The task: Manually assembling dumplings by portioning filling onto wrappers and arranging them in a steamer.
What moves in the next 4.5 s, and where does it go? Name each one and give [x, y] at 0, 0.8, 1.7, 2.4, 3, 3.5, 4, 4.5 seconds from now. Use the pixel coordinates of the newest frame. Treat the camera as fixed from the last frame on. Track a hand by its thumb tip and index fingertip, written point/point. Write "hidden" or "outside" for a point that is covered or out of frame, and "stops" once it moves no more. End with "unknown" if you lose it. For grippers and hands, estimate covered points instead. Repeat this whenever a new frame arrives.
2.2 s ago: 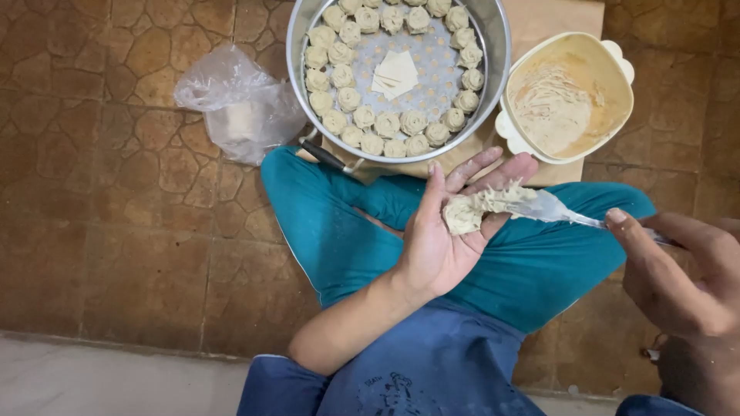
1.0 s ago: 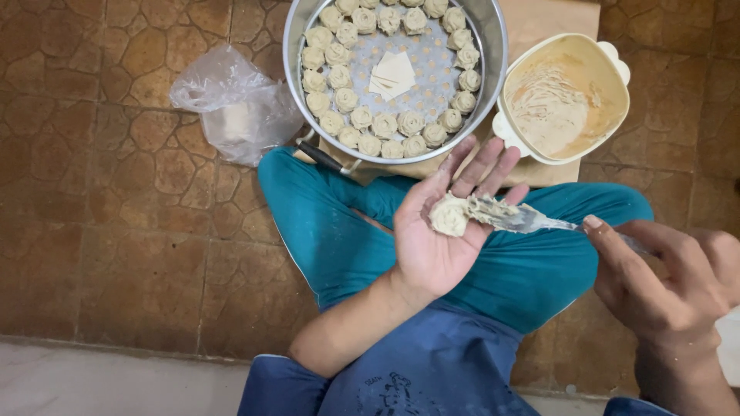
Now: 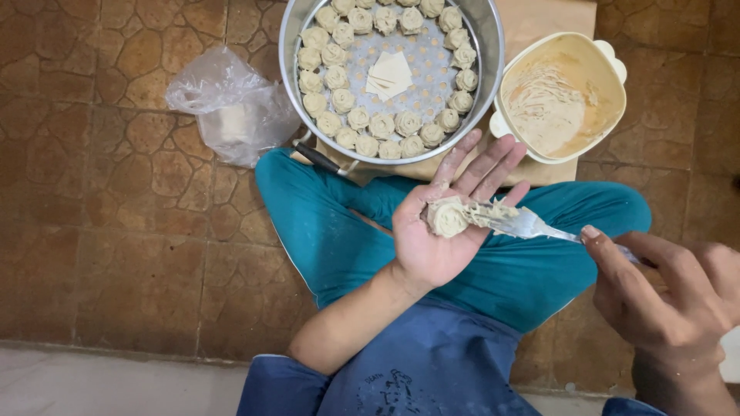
metal fork: [557, 233] [564, 233] [565, 234] [589, 218] [610, 136] [578, 122] [561, 123] [586, 119]
rose-shaped dumpling on a square wrapper: [446, 216] [459, 217] [459, 214] [452, 201] [450, 192] [473, 173] [476, 168] [478, 167]
left hand: [445, 181]/[480, 133] [440, 168]/[486, 140] [448, 170]/[497, 145] [431, 154]/[485, 134] [434, 154]/[478, 142] [469, 138]/[505, 135] [477, 135]/[511, 137] [476, 134]/[510, 134]
right hand: [608, 245]/[582, 237] [630, 245]/[596, 238] [627, 250]/[595, 239] [647, 231]/[639, 228] [641, 147]/[644, 148] [594, 117]/[613, 127] [577, 112]/[589, 119] [605, 115]/[616, 120]

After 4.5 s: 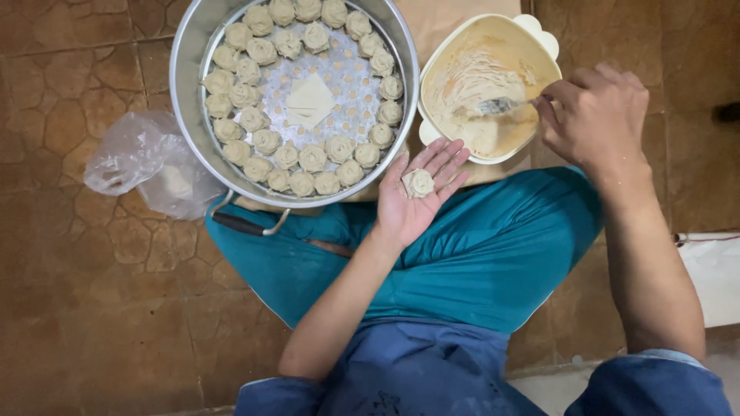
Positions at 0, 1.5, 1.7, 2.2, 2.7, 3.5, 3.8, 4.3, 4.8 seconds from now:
metal fork: [523, 104] [481, 236] [482, 239] [505, 242] [511, 248] [499, 250] [499, 249] [499, 241] [502, 247]
rose-shaped dumpling on a square wrapper: [417, 183] [409, 265] [409, 270] [403, 271] [390, 267] [376, 257] [372, 251] [376, 257] [377, 257]
left hand: [405, 152]/[445, 138] [381, 211]/[471, 217] [380, 214]/[482, 222] [372, 218]/[467, 204] [354, 217]/[432, 176] [350, 215]/[408, 161] [357, 211]/[391, 154] [365, 222]/[406, 175] [356, 211]/[401, 177]
right hand: [541, 97]/[555, 99] [517, 237]/[507, 221] [521, 233]/[502, 223] [533, 234]/[518, 230] [545, 242]/[532, 243] [519, 246]/[518, 249] [519, 238]/[518, 250] [519, 231]/[517, 239] [533, 243]/[527, 247]

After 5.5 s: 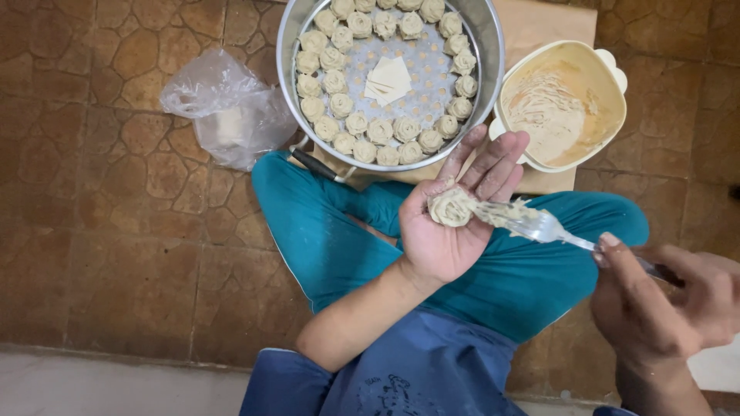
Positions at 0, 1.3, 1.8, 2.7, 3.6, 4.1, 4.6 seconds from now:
metal fork: [575, 240] [567, 251] [637, 218] [564, 128] [571, 129] [591, 124] [599, 193]
rose-shaped dumpling on a square wrapper: [451, 207] [458, 206] [445, 196] [469, 185] [475, 174] [477, 173] [479, 185]
left hand: [449, 177]/[483, 130] [449, 170]/[482, 141] [415, 158]/[469, 127] [455, 152]/[499, 144] [469, 141]/[506, 142] [470, 144]/[507, 140] [472, 150]/[519, 152]
right hand: [615, 237]/[604, 244] [626, 262]/[602, 264] [681, 237]/[680, 233] [584, 127]/[589, 137] [579, 126]/[587, 121] [607, 124]/[618, 125] [634, 189]/[634, 191]

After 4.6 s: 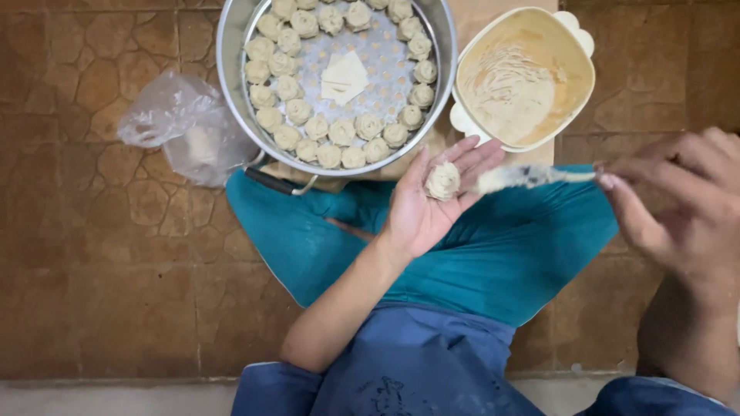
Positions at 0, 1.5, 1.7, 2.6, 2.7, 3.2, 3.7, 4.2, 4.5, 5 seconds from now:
metal fork: [564, 176] [525, 212] [526, 210] [539, 210] [540, 212] [538, 223] [530, 223] [513, 232] [509, 236] [510, 244]
rose-shaped dumpling on a square wrapper: [443, 180] [446, 221] [446, 221] [431, 217] [430, 215] [419, 209] [411, 210] [407, 206] [404, 202] [409, 211]
left hand: [430, 145]/[479, 140] [428, 170]/[504, 179] [428, 171]/[505, 179] [405, 170]/[479, 156] [403, 171]/[479, 154] [389, 165]/[450, 137] [396, 179]/[429, 129] [392, 164]/[429, 127] [385, 162]/[417, 128] [391, 169]/[431, 133]
right hand: [599, 168]/[600, 169] [557, 215]/[553, 209] [557, 213]/[555, 204] [583, 216]/[575, 210] [596, 225]/[577, 209] [578, 240]/[575, 230] [568, 241]/[568, 235] [548, 251]/[549, 240] [549, 245]/[547, 243] [543, 249]/[540, 246]

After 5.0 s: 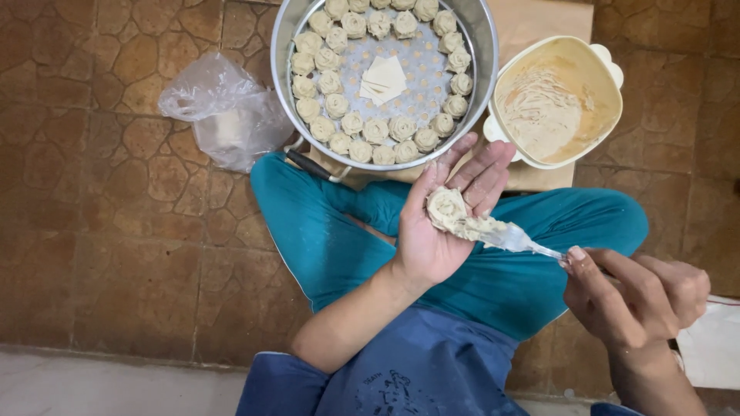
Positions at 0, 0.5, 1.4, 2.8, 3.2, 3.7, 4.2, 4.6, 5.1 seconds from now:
metal fork: [541, 250] [555, 249] [573, 229] [559, 126] [574, 123] [632, 117] [606, 207] [582, 208] [584, 211]
rose-shaped dumpling on a square wrapper: [446, 208] [449, 215] [460, 225] [440, 193] [444, 190] [456, 181] [472, 194] [470, 206] [473, 221]
left hand: [436, 165]/[476, 136] [440, 168]/[491, 148] [455, 166]/[533, 180] [428, 145]/[484, 151] [432, 143]/[487, 146] [447, 137]/[498, 139] [469, 142]/[537, 152] [470, 150]/[541, 162] [473, 164]/[544, 177]
right hand: [574, 256]/[571, 254] [596, 259]/[595, 251] [616, 220]/[618, 231] [572, 122]/[576, 124] [587, 121]/[593, 120] [661, 118]/[664, 121] [633, 195]/[639, 203] [608, 197]/[618, 207] [627, 205]/[629, 210]

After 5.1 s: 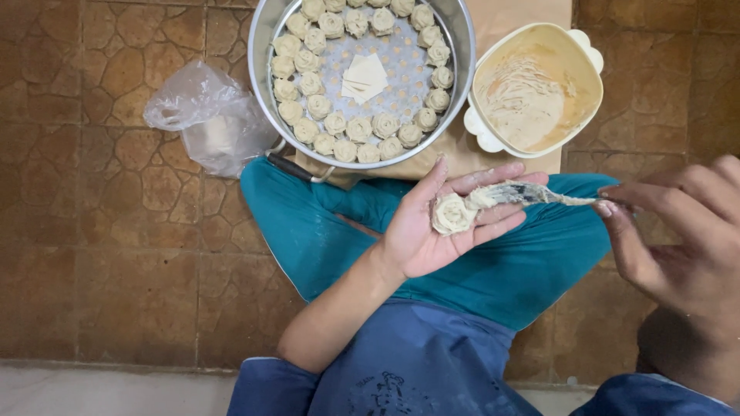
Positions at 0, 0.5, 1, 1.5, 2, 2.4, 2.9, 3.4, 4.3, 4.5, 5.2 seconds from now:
metal fork: [562, 199] [562, 199] [548, 195] [544, 189] [548, 221] [512, 227] [516, 232] [526, 230] [538, 231] [541, 230] [561, 205]
rose-shaped dumpling on a square wrapper: [452, 215] [457, 220] [454, 219] [456, 223] [434, 194] [420, 189] [422, 192] [426, 200] [435, 212] [440, 217] [437, 204]
left hand: [448, 158]/[521, 167] [454, 158]/[530, 183] [453, 158]/[530, 191] [453, 160]/[538, 195] [402, 144]/[479, 127] [371, 154]/[443, 117] [371, 154]/[444, 119] [384, 151]/[463, 127] [397, 154]/[485, 144] [411, 157]/[497, 156] [406, 148]/[483, 138]
right hand: [603, 191]/[606, 195] [601, 189]/[608, 193] [585, 189]/[591, 195] [580, 181]/[591, 184] [586, 222]/[590, 225] [548, 232]/[543, 231] [554, 253]/[557, 246] [573, 248]/[572, 244] [585, 263]/[589, 244] [588, 257]/[591, 244] [603, 206]/[605, 211]

